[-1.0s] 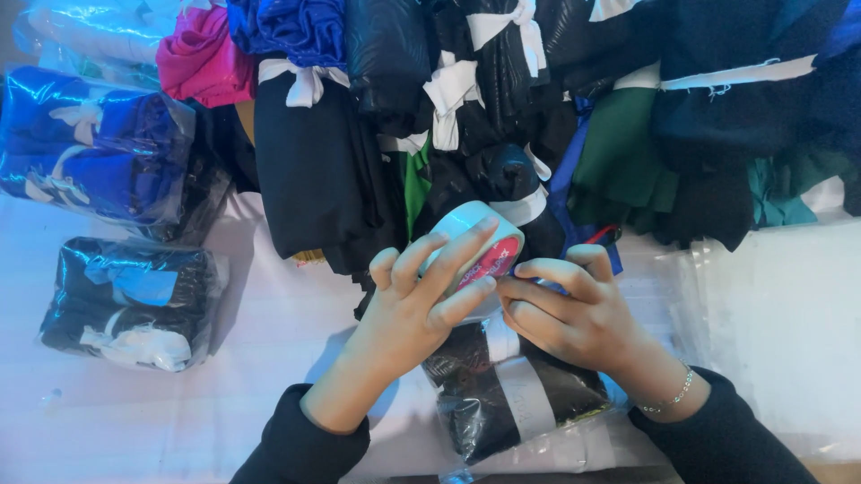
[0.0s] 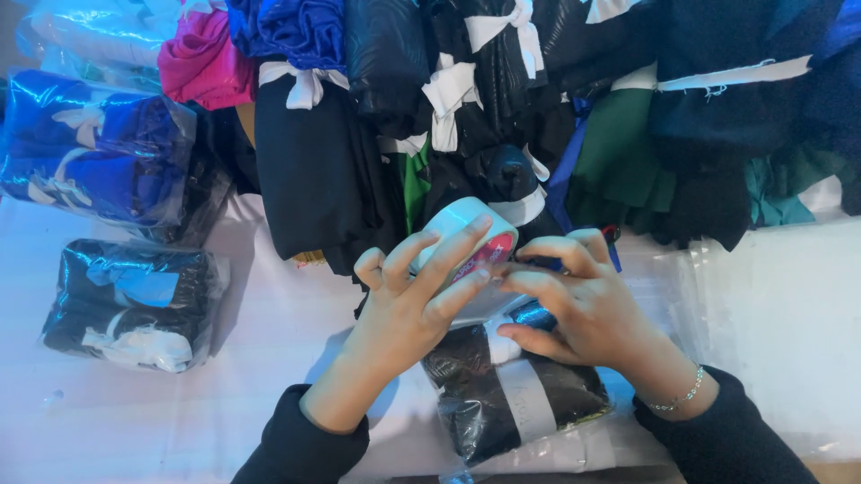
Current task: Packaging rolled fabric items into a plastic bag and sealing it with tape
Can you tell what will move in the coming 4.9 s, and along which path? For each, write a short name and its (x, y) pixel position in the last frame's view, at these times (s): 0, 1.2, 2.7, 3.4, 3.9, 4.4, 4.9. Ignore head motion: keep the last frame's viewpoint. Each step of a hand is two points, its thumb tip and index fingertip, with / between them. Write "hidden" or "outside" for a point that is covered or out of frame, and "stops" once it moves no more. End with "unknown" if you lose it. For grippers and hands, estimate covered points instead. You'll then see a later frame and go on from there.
clear tape roll with red core: (471, 242) (486, 269) (485, 271) (481, 269) (479, 268) (481, 269) (482, 258)
left hand: (479, 267)/(480, 273) (483, 305)/(441, 205) (516, 340)/(439, 228) (510, 341)/(433, 228) (508, 340)/(428, 229) (507, 334)/(430, 224) (503, 308)/(443, 216)
right hand: (500, 331)/(506, 280) (509, 309)/(524, 242) (536, 311)/(525, 298) (537, 297)/(568, 282) (538, 298)/(566, 279) (536, 292)/(564, 275) (525, 283)/(536, 262)

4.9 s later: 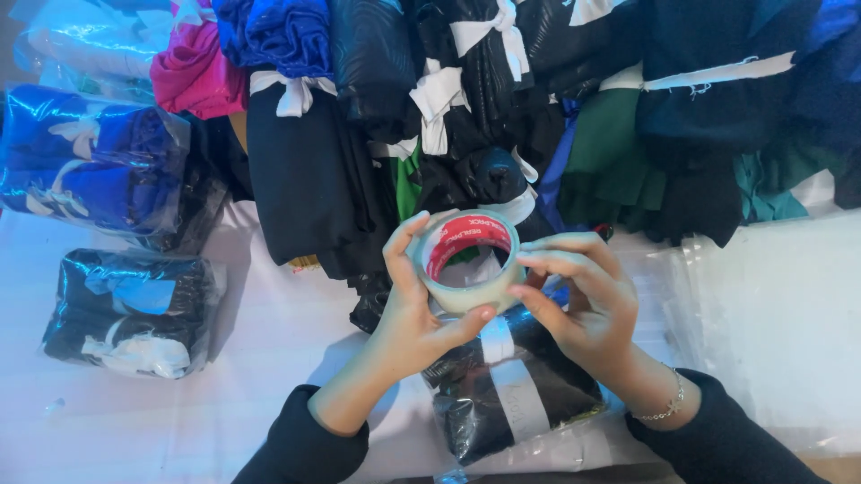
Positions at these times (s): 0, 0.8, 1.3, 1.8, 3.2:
left hand: (491, 309)/(430, 218) (492, 303)/(431, 225) (500, 308)/(440, 244) (506, 320)/(449, 251) (504, 308)/(459, 266)
right hand: (513, 283)/(524, 262) (517, 271)/(526, 264) (520, 268)/(530, 270) (541, 271)/(541, 276) (533, 275)/(539, 279)

